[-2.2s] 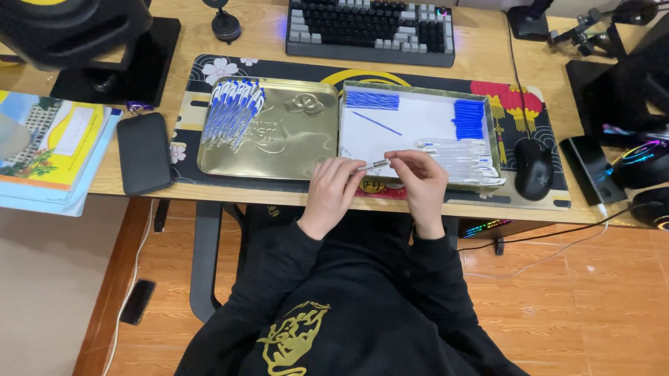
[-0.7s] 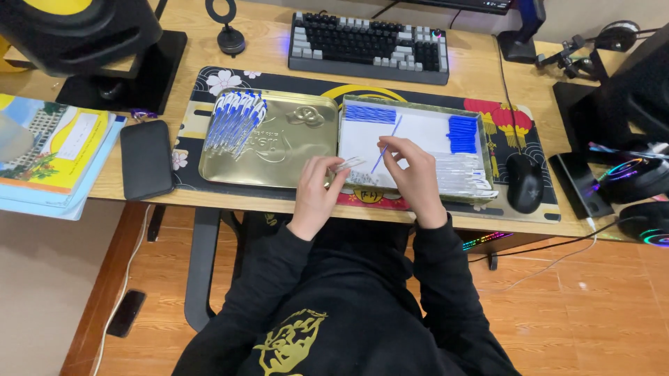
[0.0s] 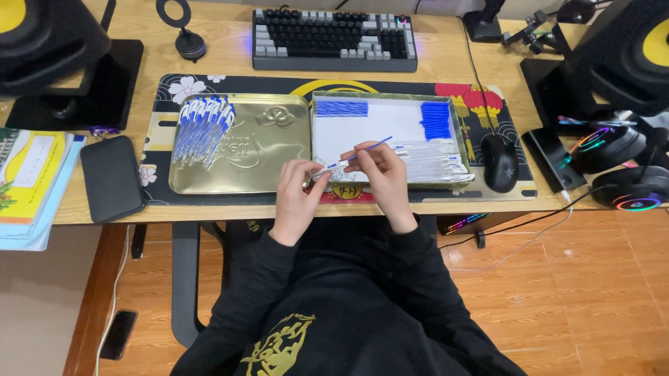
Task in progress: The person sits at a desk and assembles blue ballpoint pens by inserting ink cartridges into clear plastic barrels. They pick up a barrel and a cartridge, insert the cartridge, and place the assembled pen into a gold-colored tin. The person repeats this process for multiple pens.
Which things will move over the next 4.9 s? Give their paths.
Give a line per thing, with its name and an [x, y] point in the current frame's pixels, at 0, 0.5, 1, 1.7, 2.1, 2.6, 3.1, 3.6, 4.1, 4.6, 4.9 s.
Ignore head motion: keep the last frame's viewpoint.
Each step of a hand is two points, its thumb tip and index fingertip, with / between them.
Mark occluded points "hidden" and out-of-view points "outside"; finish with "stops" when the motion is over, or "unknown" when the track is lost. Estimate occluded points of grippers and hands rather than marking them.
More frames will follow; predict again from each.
clear pen barrel with white clip: [325, 170] [323, 169] [323, 166] [327, 170] [328, 169] [323, 167] [328, 176] [337, 179] [330, 183] stops
thin blue ink cartridge: [366, 149] [385, 146] [339, 160] hidden hidden hidden hidden hidden hidden hidden hidden
short blue pen plunger: hidden hidden hidden hidden hidden hidden [384, 144] [359, 172] [350, 177] [345, 180] [351, 180]
left hand: [329, 174]/[321, 170] [328, 173]/[318, 169] [325, 170]/[317, 166] [331, 174]/[324, 170] [331, 173]/[325, 168] [327, 172]/[325, 166] [334, 182]/[344, 163] [338, 185]/[349, 170] [339, 184]/[341, 177] stops
right hand: [359, 153]/[354, 148] [387, 148]/[381, 142] [346, 170]/[343, 139] [425, 131]/[430, 130] [424, 127]/[431, 127] [430, 123]/[430, 124] [394, 140]/[391, 136] [372, 165]/[369, 162] [361, 171]/[364, 172] [355, 183]/[353, 178] [361, 177]/[358, 167]

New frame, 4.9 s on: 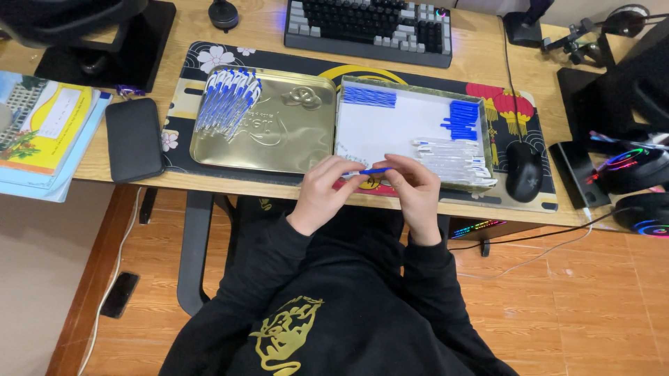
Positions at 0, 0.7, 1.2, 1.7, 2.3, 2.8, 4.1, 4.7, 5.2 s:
clear pen barrel with white clip: [349, 174] [354, 176] [352, 168] [343, 160] [345, 159] [340, 160] [336, 155] [268, 81] [265, 88]
left hand: [365, 176]/[365, 168] [365, 177]/[367, 165] [353, 172]/[355, 160] [348, 164]/[344, 157] [349, 163]/[347, 153] [349, 166]/[341, 156] [344, 161]/[333, 154] [266, 103]/[269, 91] [262, 105]/[260, 97]
right hand: [385, 169]/[384, 158] [370, 175]/[375, 172] [374, 169]/[376, 171] [369, 168]/[363, 169] [377, 165]/[362, 157] [381, 166]/[367, 158] [390, 162]/[374, 153] [455, 151]/[451, 142] [463, 161]/[462, 156]

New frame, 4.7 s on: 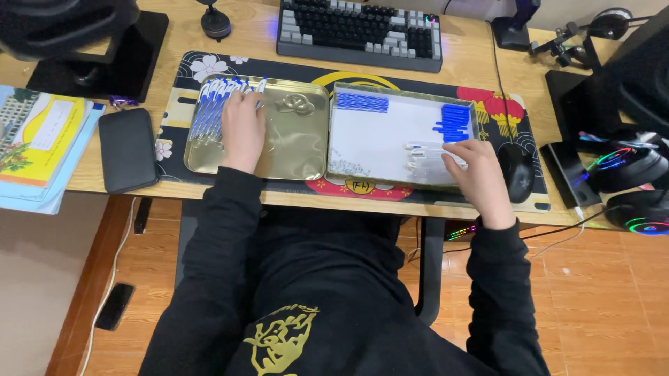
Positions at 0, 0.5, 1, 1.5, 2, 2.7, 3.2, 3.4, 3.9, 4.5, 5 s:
clear pen barrel with white clip: [259, 91] [257, 97] [258, 97] [244, 117] stops
clear pen barrel with white clip: hidden hidden [444, 156] [383, 134] [312, 125] [316, 147] [342, 170] [343, 170] [339, 167] [332, 157] [331, 157]
left hand: [259, 112]/[261, 100] [254, 114]/[253, 106] [258, 104]/[254, 98] [363, 153]/[370, 136] [307, 146]/[298, 128] [318, 159]/[312, 148] [347, 175]/[352, 165] [347, 175]/[352, 166] [342, 171]/[349, 163] [334, 162]/[336, 156] [335, 163]/[337, 157]
right hand: [446, 156]/[442, 148] [454, 166]/[454, 160] [455, 163]/[453, 157] [371, 142]/[380, 130] [334, 152]/[332, 146] [357, 145]/[348, 140] [370, 167]/[368, 161] [373, 161]/[372, 157] [362, 164]/[359, 149] [359, 121]/[352, 116] [358, 114]/[354, 113]

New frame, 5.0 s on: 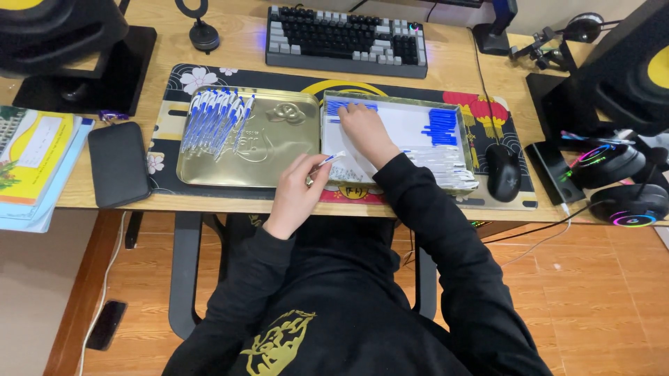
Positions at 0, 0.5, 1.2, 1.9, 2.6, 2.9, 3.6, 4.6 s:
clear pen barrel with white clip: [325, 162] [325, 162] [325, 159] [334, 161] [331, 162] [332, 164] [331, 163] [341, 171]
thin blue ink cartridge: hidden hidden [370, 98] [386, 128] hidden hidden hidden hidden
right hand: [350, 118]/[346, 119] [349, 112]/[348, 115] [366, 107]/[361, 97] [379, 136]/[374, 128] [418, 130]/[414, 128] [442, 139]/[440, 141] [445, 139]/[447, 136] [379, 144]/[382, 133]

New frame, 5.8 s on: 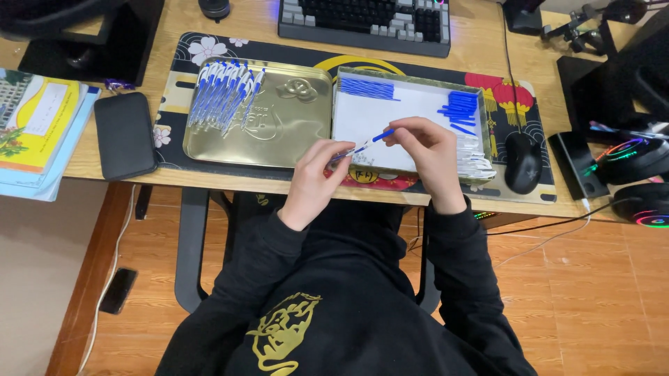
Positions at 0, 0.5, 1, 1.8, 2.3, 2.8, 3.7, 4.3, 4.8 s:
clear pen barrel with white clip: [348, 153] [354, 149] [346, 147] [347, 146] [247, 80] [265, 81] [255, 104] stops
clear pen barrel with white clip: hidden hidden hidden hidden hidden hidden [435, 120] [290, 109] [312, 102]
left hand: [348, 159]/[355, 144] [347, 156]/[355, 144] [339, 150]/[345, 134] [342, 152]/[345, 141] [243, 95]/[242, 86] [256, 97]/[248, 86] [308, 112]/[306, 108] [284, 111]/[287, 106] [301, 118]/[301, 104]
right hand: [395, 130]/[388, 122] [375, 140]/[374, 135] [368, 171]/[364, 146] [376, 172]/[367, 144] [469, 154]/[457, 147] [464, 137]/[463, 134] [439, 123]/[440, 116] [362, 153]/[363, 152] [363, 152]/[366, 152]

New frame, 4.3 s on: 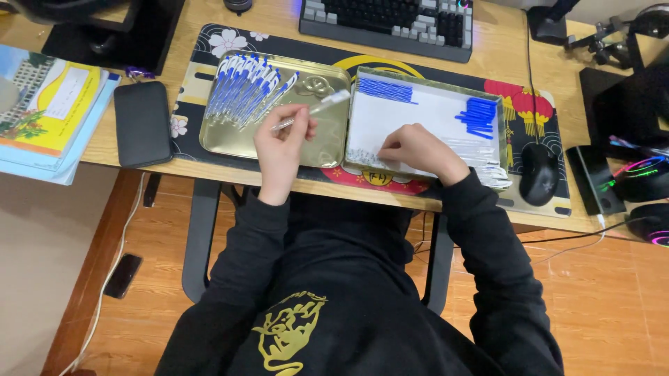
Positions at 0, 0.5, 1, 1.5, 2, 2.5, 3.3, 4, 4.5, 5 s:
clear pen barrel with white clip: [310, 110] [333, 103] [369, 142] [383, 150] [354, 130] [350, 129] [361, 143] [373, 159] stops
thin blue ink cartridge: hidden hidden hidden hidden hidden hidden [429, 126] [429, 140] [434, 147] [427, 144]
left hand: [304, 111]/[307, 106] [321, 120]/[321, 105] [360, 152]/[369, 139] [369, 159]/[379, 148] [349, 142]/[349, 129] [346, 143]/[343, 129] [358, 150]/[355, 142] [370, 165]/[373, 153] stops
right hand: [378, 157]/[379, 157] [377, 155]/[380, 156] [415, 126]/[419, 106] [405, 147]/[410, 139] [405, 94]/[401, 89] [386, 96]/[386, 97] [430, 126]/[428, 109] [411, 146]/[410, 139] [413, 150]/[415, 145] [407, 149]/[409, 144]

